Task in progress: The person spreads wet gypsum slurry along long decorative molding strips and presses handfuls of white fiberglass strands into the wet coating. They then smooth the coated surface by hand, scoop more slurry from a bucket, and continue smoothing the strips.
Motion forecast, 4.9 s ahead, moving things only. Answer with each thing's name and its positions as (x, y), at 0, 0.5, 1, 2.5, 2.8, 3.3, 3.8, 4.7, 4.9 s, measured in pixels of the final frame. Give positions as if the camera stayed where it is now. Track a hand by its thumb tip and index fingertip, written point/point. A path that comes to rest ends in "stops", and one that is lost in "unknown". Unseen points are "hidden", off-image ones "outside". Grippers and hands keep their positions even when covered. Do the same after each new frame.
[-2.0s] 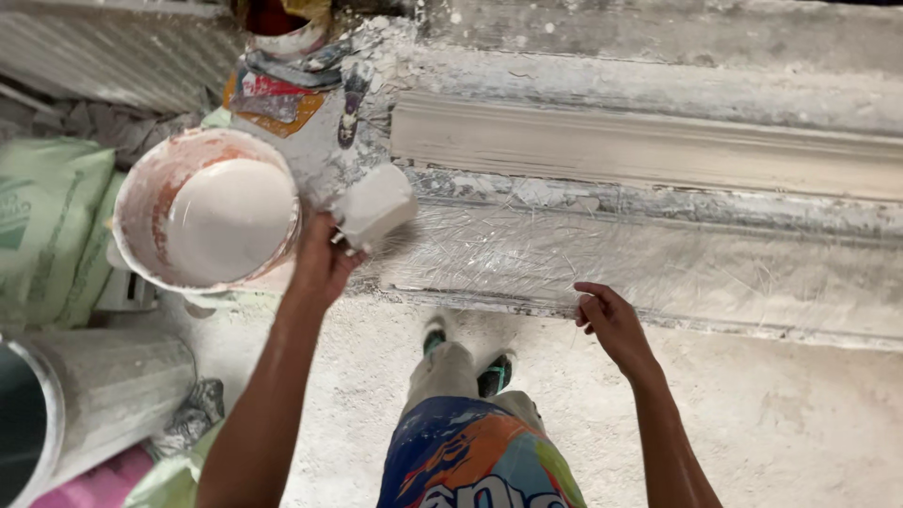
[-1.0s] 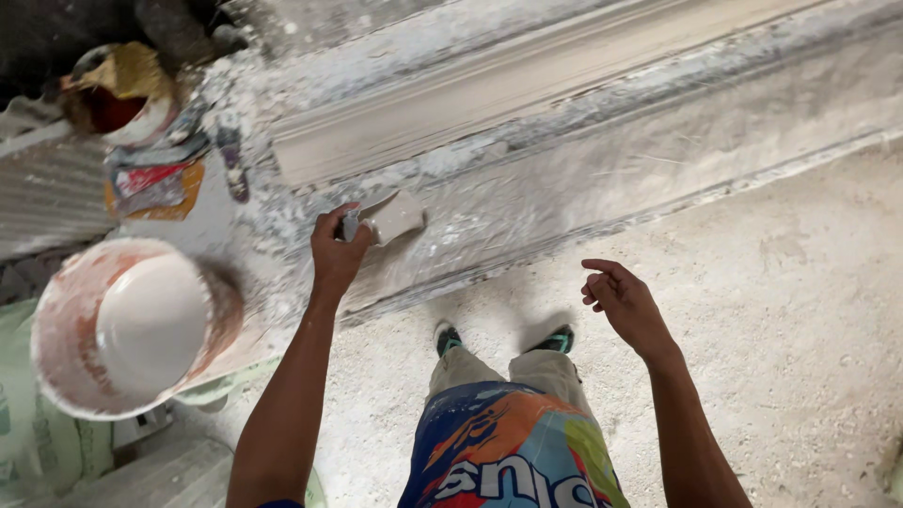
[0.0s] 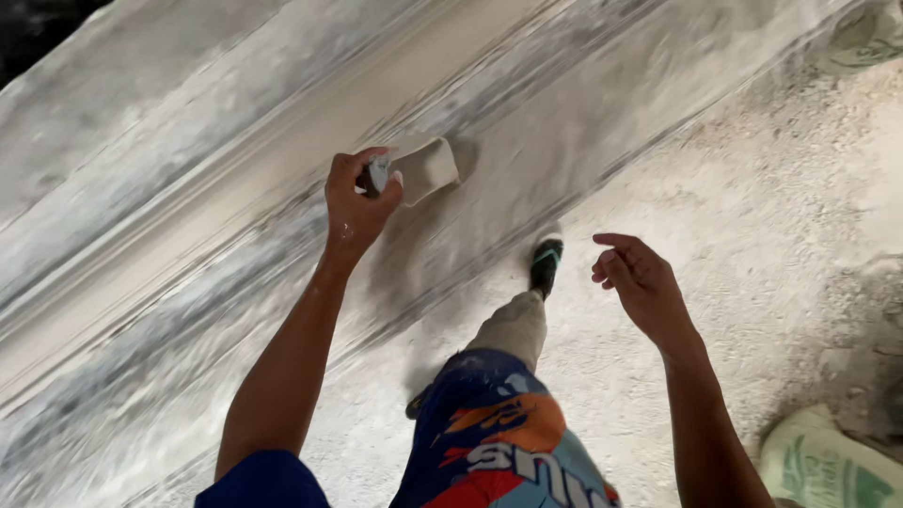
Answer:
small gray plastic scoop: (416, 169) outside outside (329, 290) (76, 473) outside outside outside outside
left hand: (396, 173)/(384, 150) outside outside (368, 281)/(324, 283) (145, 448)/(79, 462) outside outside outside outside
right hand: (607, 256)/(596, 242) (870, 42)/(843, 43) outside (521, 192)/(503, 186) (346, 305)/(330, 301) (123, 425)/(104, 422) outside (84, 469)/(91, 453) (116, 468)/(120, 453)

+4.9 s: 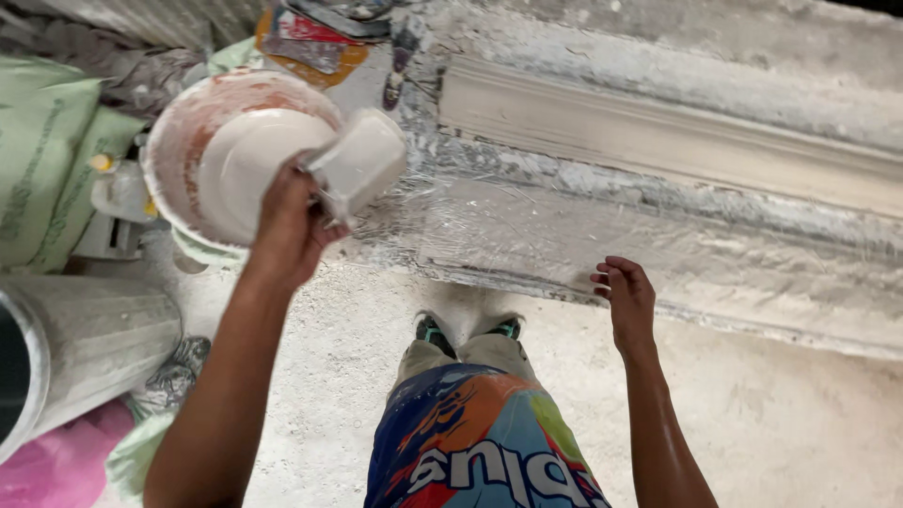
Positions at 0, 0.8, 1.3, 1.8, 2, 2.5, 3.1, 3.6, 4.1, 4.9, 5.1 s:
small gray plastic scoop: (358, 162) (441, 222) (594, 242) (832, 286) outside outside outside outside outside outside outside
left hand: (318, 183)/(323, 152) (423, 229)/(417, 205) (586, 238)/(578, 216) (826, 281)/(822, 255) outside outside outside outside outside outside outside
right hand: (616, 271)/(610, 261) (631, 332)/(625, 322) (725, 367)/(716, 354) (892, 436)/(880, 421) outside outside outside outside outside outside outside

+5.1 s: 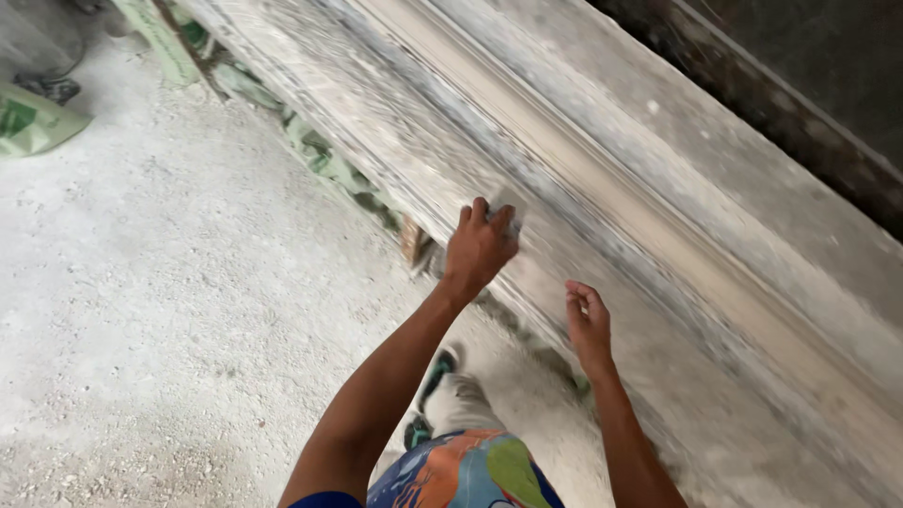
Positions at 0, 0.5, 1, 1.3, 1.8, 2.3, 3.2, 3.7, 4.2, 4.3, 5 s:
small gray plastic scoop: (506, 213) (340, 77) outside outside outside outside hidden hidden hidden hidden hidden
left hand: (512, 244)/(512, 210) (353, 101)/(343, 71) outside outside outside (163, 1)/outside (336, 191)/(307, 169) (521, 380)/(492, 350) outside outside outside
right hand: (570, 294)/(567, 284) (430, 135)/(427, 124) (286, 24)/(300, 2) (235, 1)/outside outside (246, 4)/outside (464, 193)/(460, 165) (618, 328)/(608, 293) (772, 462)/(753, 423) (806, 495)/(780, 452) outside

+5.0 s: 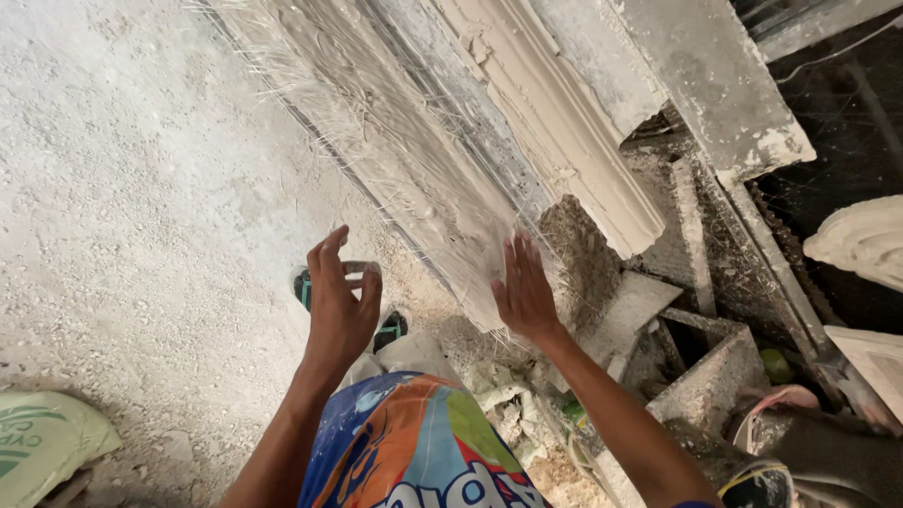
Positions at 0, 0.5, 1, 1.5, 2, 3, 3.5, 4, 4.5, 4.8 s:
left hand: (373, 268)/(345, 229) (374, 284)/(346, 245) (353, 306)/(324, 268) (354, 284)/(325, 246) (254, 200)/(226, 162) (121, 74)/(84, 25) outside outside outside outside
right hand: (498, 277)/(510, 239) (476, 275)/(487, 234) (404, 178)/(416, 135) (431, 213)/(456, 171) (321, 101)/(339, 43) outside outside outside outside outside

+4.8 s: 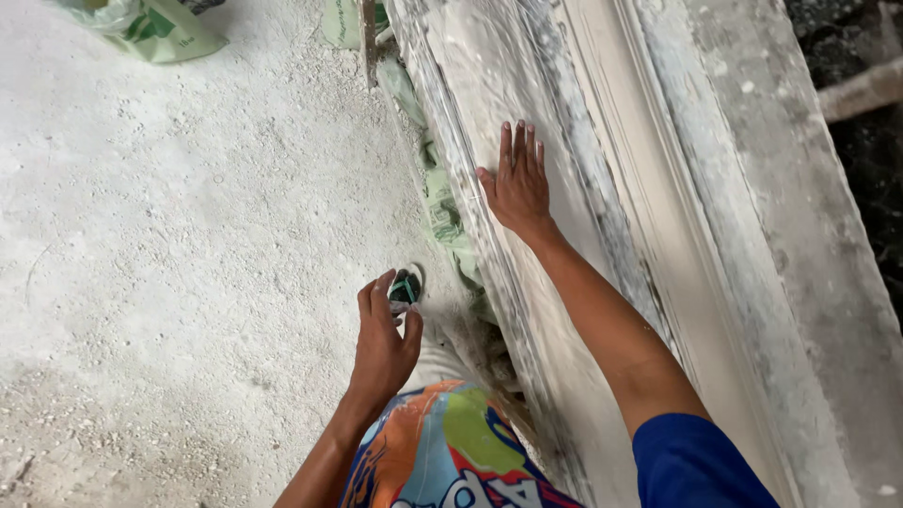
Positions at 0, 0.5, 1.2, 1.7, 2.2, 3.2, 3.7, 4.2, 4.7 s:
left hand: (415, 312)/(393, 272) (394, 138)/(379, 100) (452, 21)/(465, 2) (506, 55)/(514, 58) (493, 54)/(495, 57) (558, 248)/(577, 267) (628, 426)/(637, 435) outside outside
right hand: (476, 170)/(507, 123) (444, 57)/(481, 13) (468, 81)/(506, 75) (499, 160)/(538, 168) (515, 197)/(545, 222) (557, 336)/(583, 353) (600, 449)/(627, 470) outside outside

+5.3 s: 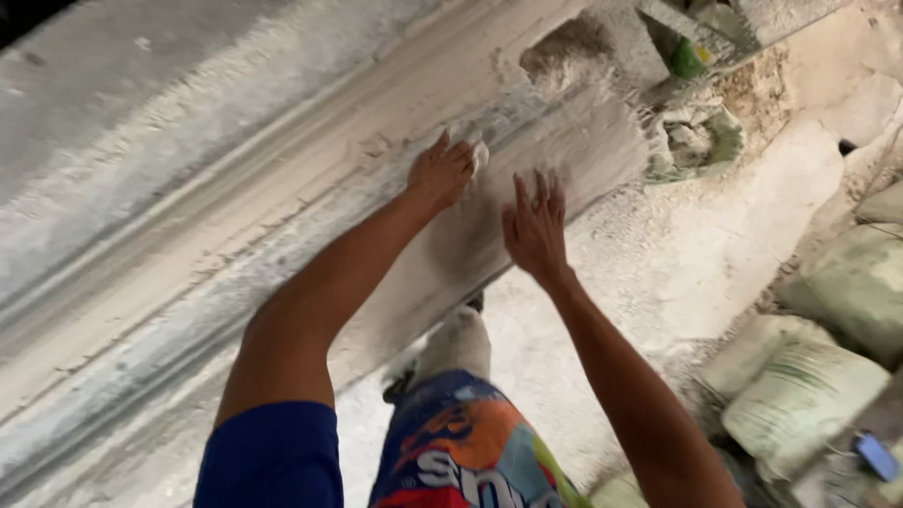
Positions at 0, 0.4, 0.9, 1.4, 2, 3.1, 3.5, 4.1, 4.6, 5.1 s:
left hand: (463, 180)/(478, 160) (523, 136)/(534, 120) (609, 39)/(598, 25) (542, 140)/(540, 140) (531, 173)/(515, 191) (595, 121)/(579, 112) (576, 136)/(569, 136) (611, 163)/(589, 162) (606, 173)/(599, 160) (572, 162)/(553, 171)
right hand: (506, 208)/(518, 176) (630, 114)/(643, 108) (607, 51)/(588, 38) (553, 106)/(546, 104) (586, 71)/(577, 62) (598, 109)/(593, 125) (583, 123)/(563, 106) (590, 119)/(571, 113) (620, 130)/(611, 143) (586, 163)/(563, 142)

